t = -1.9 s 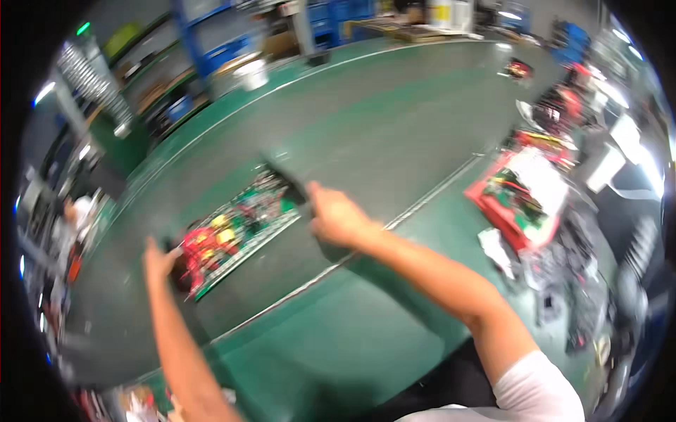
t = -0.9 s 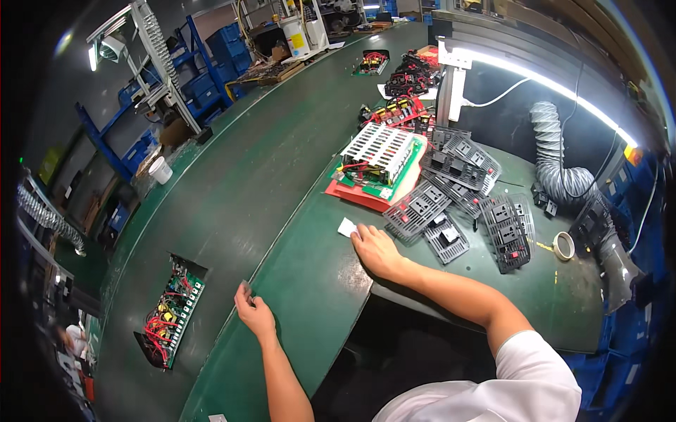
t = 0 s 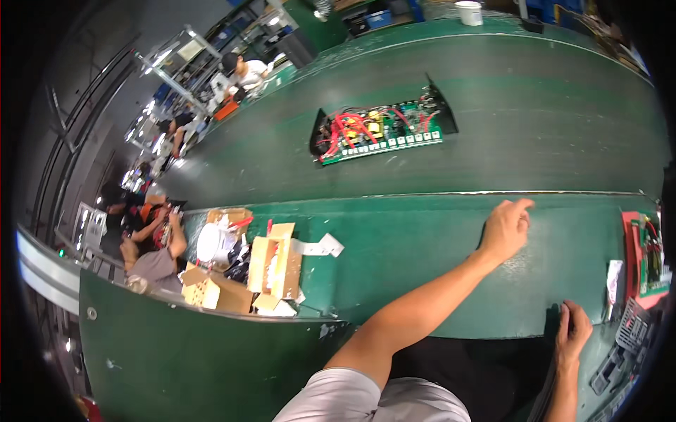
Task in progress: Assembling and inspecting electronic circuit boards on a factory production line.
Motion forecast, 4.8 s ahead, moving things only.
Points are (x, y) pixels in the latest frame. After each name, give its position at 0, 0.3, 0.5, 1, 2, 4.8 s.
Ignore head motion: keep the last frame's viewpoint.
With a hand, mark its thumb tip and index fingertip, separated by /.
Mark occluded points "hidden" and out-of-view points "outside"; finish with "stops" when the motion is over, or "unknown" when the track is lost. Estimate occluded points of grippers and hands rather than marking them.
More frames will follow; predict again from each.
left hand: (520, 218)/(530, 204) (536, 221)/(544, 209) (519, 217)/(528, 206) (502, 214)/(516, 206) (502, 218)/(517, 211) unknown
right hand: (568, 308)/(567, 306) (577, 314)/(576, 312) (555, 309)/(555, 307) (546, 308)/(548, 307) (543, 314)/(547, 310) unknown

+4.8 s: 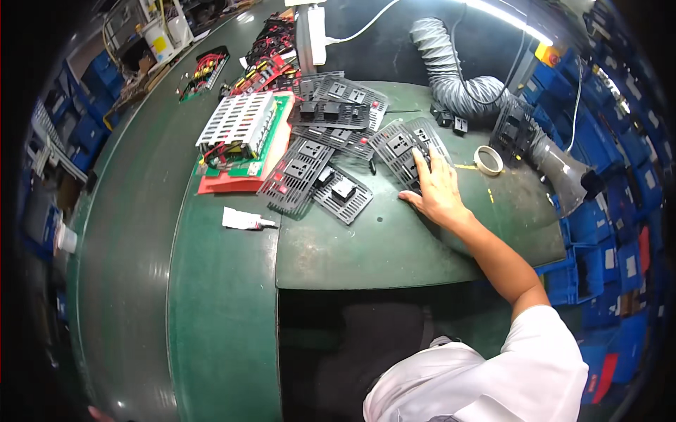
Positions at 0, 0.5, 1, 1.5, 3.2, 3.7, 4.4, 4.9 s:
black slotted socket panel: (402, 155) (422, 145) (425, 150) (380, 186) (359, 183) (312, 163) (284, 174) (286, 174)
right hand: (404, 196)/(417, 150) (440, 162)/(423, 147) (463, 148)/(421, 145) (414, 220)/(386, 184) (379, 210)/(364, 197) (329, 159)/(328, 141) (271, 239)/(264, 206) (280, 224)/(276, 192)

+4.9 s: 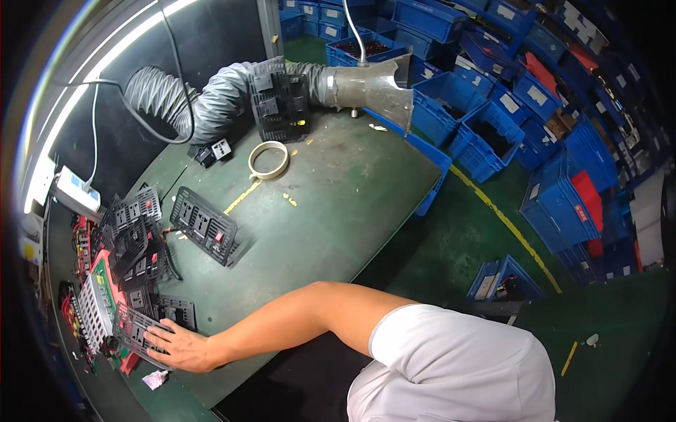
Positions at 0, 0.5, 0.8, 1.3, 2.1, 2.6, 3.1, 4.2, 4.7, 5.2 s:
black slotted socket panel: (139, 334) (148, 335) (146, 331) (146, 334) (141, 334) (156, 314) stops
right hand: (172, 366)/(148, 351) (181, 358)/(153, 349) (188, 354)/(153, 347) (183, 342)/(151, 341) (162, 336)/(138, 341) (135, 316)/(106, 293) outside outside stops

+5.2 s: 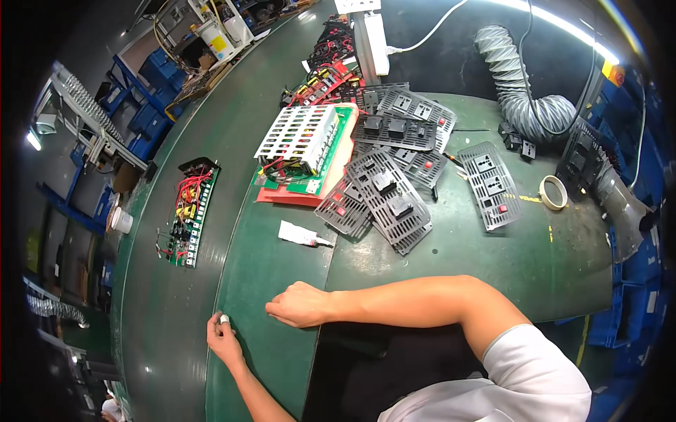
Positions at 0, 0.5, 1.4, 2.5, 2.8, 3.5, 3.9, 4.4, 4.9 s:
green circuit board with one black end panel: (190, 213) (190, 213) (190, 213) (171, 252) (147, 260) (160, 359) (216, 362) (228, 365) (234, 366)
left hand: (224, 321)/(220, 313) (230, 320)/(225, 313) (195, 260)/(191, 254) (170, 243)/(161, 231) (133, 253)/(121, 236) (112, 303)/(106, 300) (182, 357)/(181, 359) (205, 371)/(208, 374) (205, 393)/(175, 385)
right hand: (276, 316)/(280, 311) (280, 309)/(277, 304) (277, 304)/(290, 297) (273, 302)/(287, 299) (272, 302)/(283, 298) (248, 274)/(229, 289) (246, 278)/(251, 269) (244, 281)/(249, 278) (232, 311)/(224, 306)

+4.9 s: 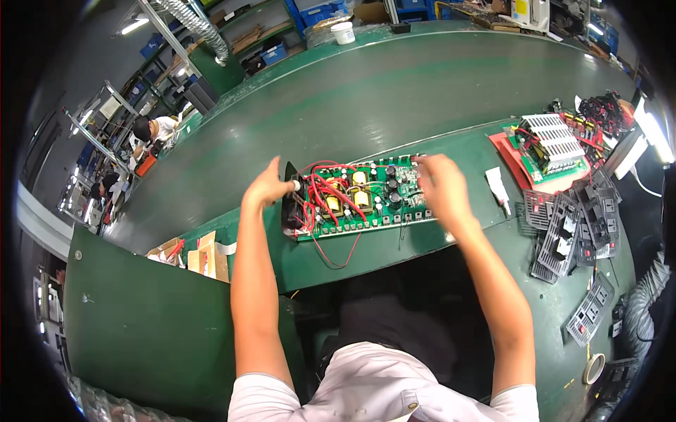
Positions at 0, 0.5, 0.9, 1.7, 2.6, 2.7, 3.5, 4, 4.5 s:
green circuit board with one black end panel: (357, 197) (351, 194) (357, 181) (351, 197) (392, 197) stops
black slotted socket panel: (595, 219) (595, 219) (595, 219) (595, 219) (595, 219) (595, 219) (589, 216) (610, 219) (629, 258)
left hand: (292, 185)/(275, 156) (284, 199)/(285, 189) (280, 161)/(275, 151) (287, 194)/(283, 175) (421, 153)/(438, 126) (415, 157)/(433, 132) (404, 158)/(421, 135) (407, 159)/(425, 136) (404, 155)/(421, 130)
right hand: (421, 170)/(420, 161) (325, 270)/(325, 266) (300, 293)/(303, 286) (369, 294)/(367, 290) (428, 295)/(427, 292) (463, 292)/(466, 280) (596, 241)/(596, 242) (617, 245)/(618, 243) (624, 297)/(622, 298)

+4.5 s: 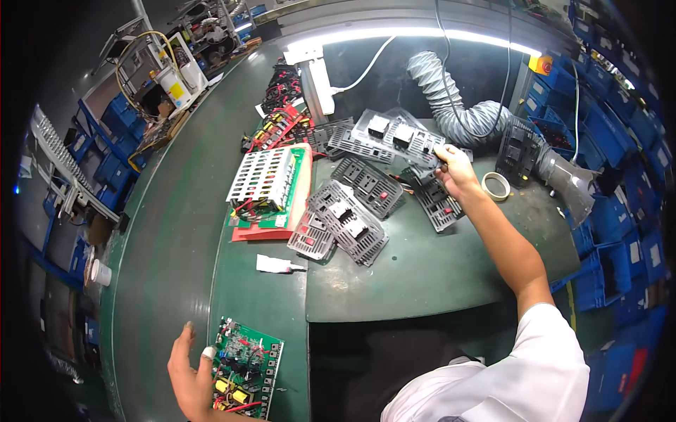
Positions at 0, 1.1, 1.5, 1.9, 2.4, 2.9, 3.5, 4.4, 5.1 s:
black slotted socket panel: (399, 137) (398, 206) (399, 208) (398, 223) stops
black slotted socket panel with red switch: (359, 145) (359, 145) (359, 145) (359, 145) (361, 144) (380, 120) (363, 191) stops
black slotted socket panel with red switch: (326, 135) (326, 135) (326, 135) (326, 135) (326, 135) (326, 135) (326, 135) (313, 120) (333, 141)
right hand: (436, 147)/(435, 149) (437, 206)/(435, 207) (441, 210)/(439, 199) (431, 180)/(435, 177) (384, 147)/(392, 130) (409, 120)/(407, 120) (354, 133)/(357, 124) (352, 107)/(351, 107) (378, 148)/(377, 150)

